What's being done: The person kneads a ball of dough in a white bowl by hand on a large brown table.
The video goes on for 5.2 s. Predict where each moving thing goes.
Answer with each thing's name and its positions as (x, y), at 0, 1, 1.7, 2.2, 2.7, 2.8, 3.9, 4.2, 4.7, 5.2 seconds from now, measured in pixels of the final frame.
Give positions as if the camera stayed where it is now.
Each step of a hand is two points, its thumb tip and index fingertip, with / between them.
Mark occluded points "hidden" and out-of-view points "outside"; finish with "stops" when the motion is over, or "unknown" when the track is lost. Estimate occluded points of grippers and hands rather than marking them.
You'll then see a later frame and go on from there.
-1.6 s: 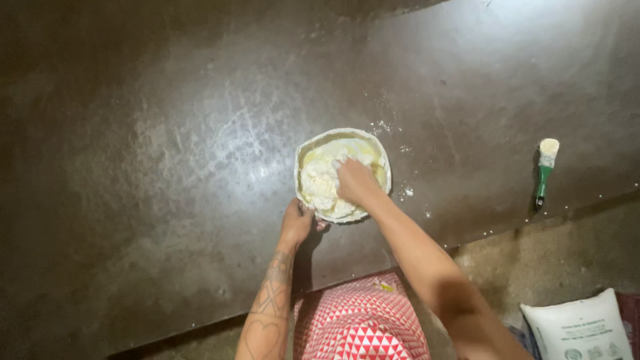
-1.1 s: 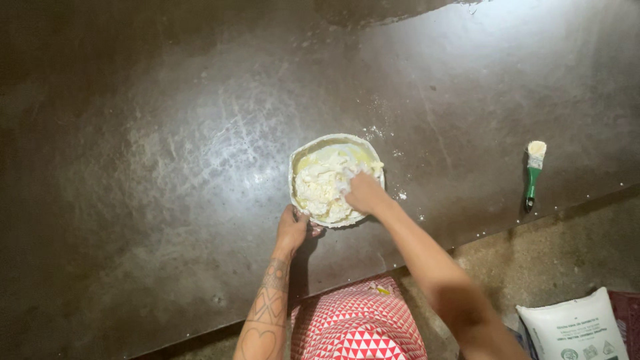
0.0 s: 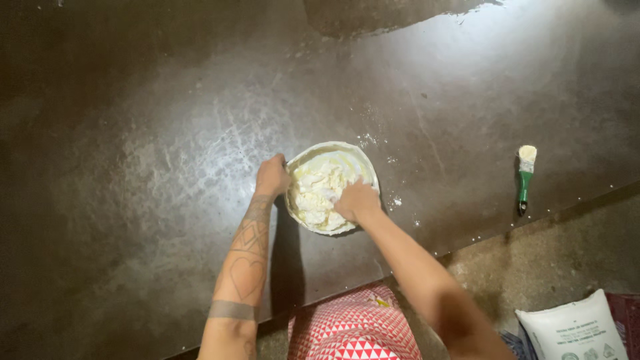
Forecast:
pale sticky dough: (323, 191) (324, 194) (324, 192) (317, 191) (322, 189) (321, 189) (324, 196) (321, 198) (322, 189) (312, 198)
left hand: (285, 172)/(284, 166) (292, 211)/(284, 210) (295, 210)/(292, 209) (315, 246)/(315, 243) (289, 203)/(281, 202) (289, 204)/(283, 205) (304, 240)/(302, 245) (283, 208)/(279, 206) (285, 210)/(284, 210) (310, 235)/(312, 233)
right hand: (331, 198)/(350, 181) (336, 176)/(329, 162) (324, 220)/(344, 193) (327, 181)/(327, 171) (320, 192)/(323, 177) (322, 194)/(323, 173) (334, 175)/(326, 155) (324, 187)/(320, 175) (321, 211)/(345, 190) (318, 205)/(322, 195)

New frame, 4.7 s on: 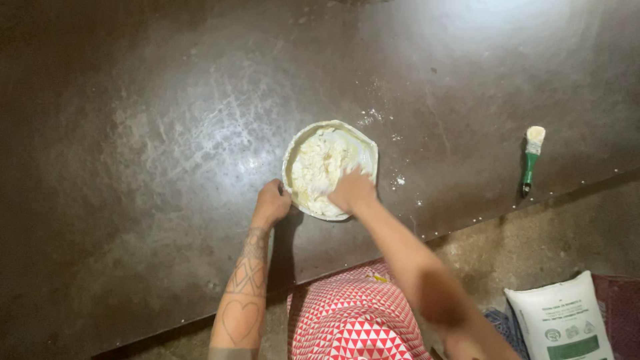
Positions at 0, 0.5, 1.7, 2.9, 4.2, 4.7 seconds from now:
pale sticky dough: (324, 169) (314, 178) (325, 172) (328, 184) (330, 182) (327, 179)
left hand: (286, 190)/(284, 190) (311, 217)/(313, 214) (311, 216)/(312, 214) (283, 193)/(280, 189) (299, 216)/(293, 210) (279, 199)/(277, 195)
right hand: (323, 192)/(348, 171) (320, 185)/(324, 176) (299, 190)/(300, 180) (319, 196)/(320, 189) (332, 208)/(330, 203) (312, 210)/(309, 205)

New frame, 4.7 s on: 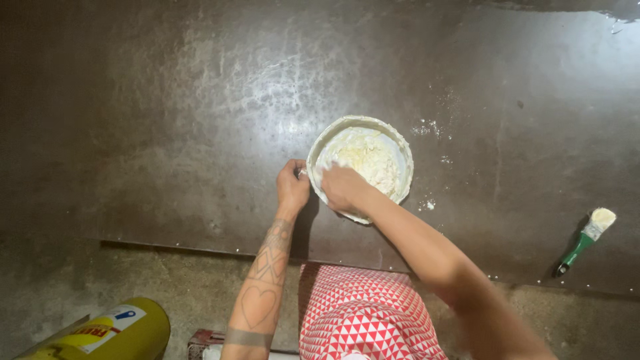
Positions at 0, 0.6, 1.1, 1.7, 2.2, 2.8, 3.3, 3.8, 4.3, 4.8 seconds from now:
pale sticky dough: (360, 169) (364, 173) (362, 173) (364, 173) (363, 172) (362, 175) (349, 182) (352, 183) (347, 175) (345, 180)
left hand: (305, 170)/(305, 165) (339, 236)/(333, 201) (337, 244)/(337, 209) (335, 215)/(319, 179) (325, 209)/(313, 196) (322, 180)/(317, 174) (307, 191)/(299, 198) (325, 199)/(316, 198) (324, 197)/(318, 194) (330, 207)/(321, 204)
right hand: (333, 193)/(332, 187) (368, 199)/(353, 179) (368, 198)/(372, 189) (368, 196)/(371, 190) (380, 199)/(362, 190) (372, 197)/(370, 193) (356, 176)/(364, 166) (368, 189)/(363, 183) (335, 178)/(340, 168) (329, 179)/(341, 172)

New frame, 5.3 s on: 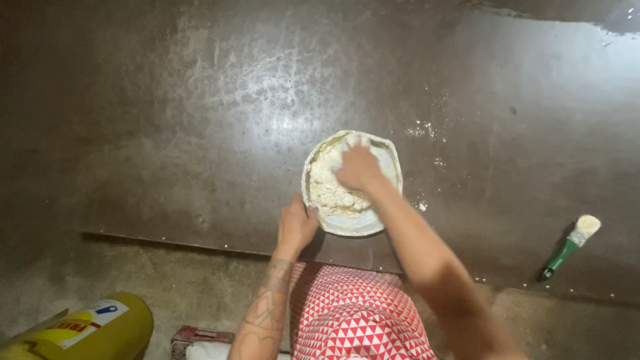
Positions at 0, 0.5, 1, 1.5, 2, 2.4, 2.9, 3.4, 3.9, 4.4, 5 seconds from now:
white bowl: (352, 183) (350, 180) (346, 175) (342, 180) (341, 182) (339, 180) (336, 180) (338, 185) (334, 178) (334, 178) (329, 173)
pale sticky dough: (337, 180) (338, 177) (336, 177) (341, 178) (344, 179) (340, 183) (330, 189) (327, 189) (323, 194) (321, 191) (326, 174)
left hand: (315, 202)/(304, 199) (304, 191)/(295, 186) (290, 181)/(284, 179) (293, 188)/(287, 183) (292, 197)/(288, 187) (290, 190)/(285, 180) (288, 196)/(284, 199) (322, 222)/(324, 219) (291, 194)/(286, 191) (322, 226)/(321, 226) (297, 207)/(301, 203)
right hand: (333, 172)/(345, 163) (345, 178)/(352, 166) (351, 199)/(346, 184) (351, 219)/(348, 212) (327, 216)/(324, 204) (345, 210)/(337, 168) (336, 188)/(343, 184) (341, 205)/(328, 178) (336, 194)/(323, 186) (330, 186)/(332, 170) (308, 207)/(313, 192)

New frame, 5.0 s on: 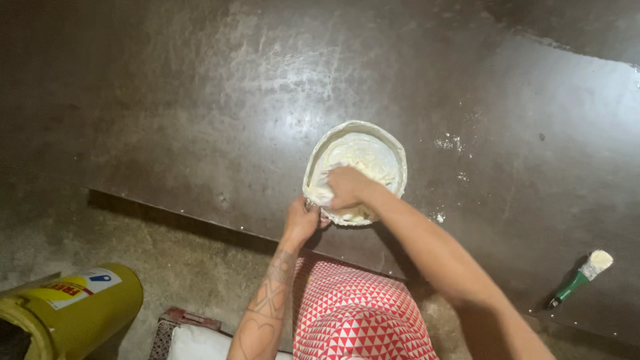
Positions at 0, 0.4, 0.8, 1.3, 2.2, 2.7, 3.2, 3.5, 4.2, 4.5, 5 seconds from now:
white bowl: (355, 173) (357, 172) (356, 173) (357, 182) (359, 181) (357, 185) (361, 185) (361, 187) (363, 183) (364, 188) (366, 188)
pale sticky dough: (352, 173) (345, 181) (349, 179) (360, 181) (362, 187) (368, 181) (360, 176) (365, 178) (365, 183) (360, 184) (359, 187)
left hand: (319, 202)/(323, 198) (319, 203)/(319, 192) (320, 203)/(318, 195) (340, 230)/(337, 223) (311, 195)/(307, 192) (334, 222)/(330, 226) (323, 160)/(319, 153) (319, 178)/(317, 173) (323, 198)/(325, 195) (317, 203)/(319, 200) (322, 200)/(327, 196)
right hand: (330, 202)/(336, 190) (333, 190)/(335, 182) (371, 194)/(373, 181) (343, 206)/(346, 197) (327, 200)/(343, 185) (377, 186)/(370, 161) (357, 209)/(369, 199) (341, 198)/(372, 176) (383, 211)/(421, 209) (367, 204)/(381, 204) (357, 182)/(368, 183)

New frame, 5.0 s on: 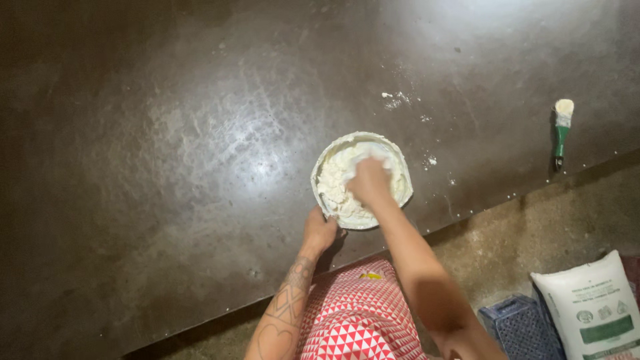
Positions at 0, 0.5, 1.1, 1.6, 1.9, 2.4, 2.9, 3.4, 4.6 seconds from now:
white bowl: (361, 180) (362, 180) (367, 179) (365, 182) (362, 182) (361, 178) (363, 178) (353, 181) (401, 178)
pale sticky dough: (354, 183) (355, 187) (362, 180) (363, 177) (395, 167) (349, 176) (349, 179) (361, 178) (401, 175)
left hand: (333, 214)/(334, 208) (336, 212)/(337, 206) (342, 221)/(338, 213) (372, 244)/(376, 245) (316, 213)/(315, 215) (322, 195)/(317, 191) (336, 214)/(335, 214) (305, 211)/(299, 215) (352, 236)/(353, 237)
right hand: (350, 180)/(359, 175) (356, 186)/(354, 174) (374, 201)/(367, 175) (386, 181)/(369, 163) (408, 186)/(431, 156) (354, 176)/(367, 165) (353, 183)/(366, 168) (369, 180)/(388, 159) (403, 189)/(409, 179)

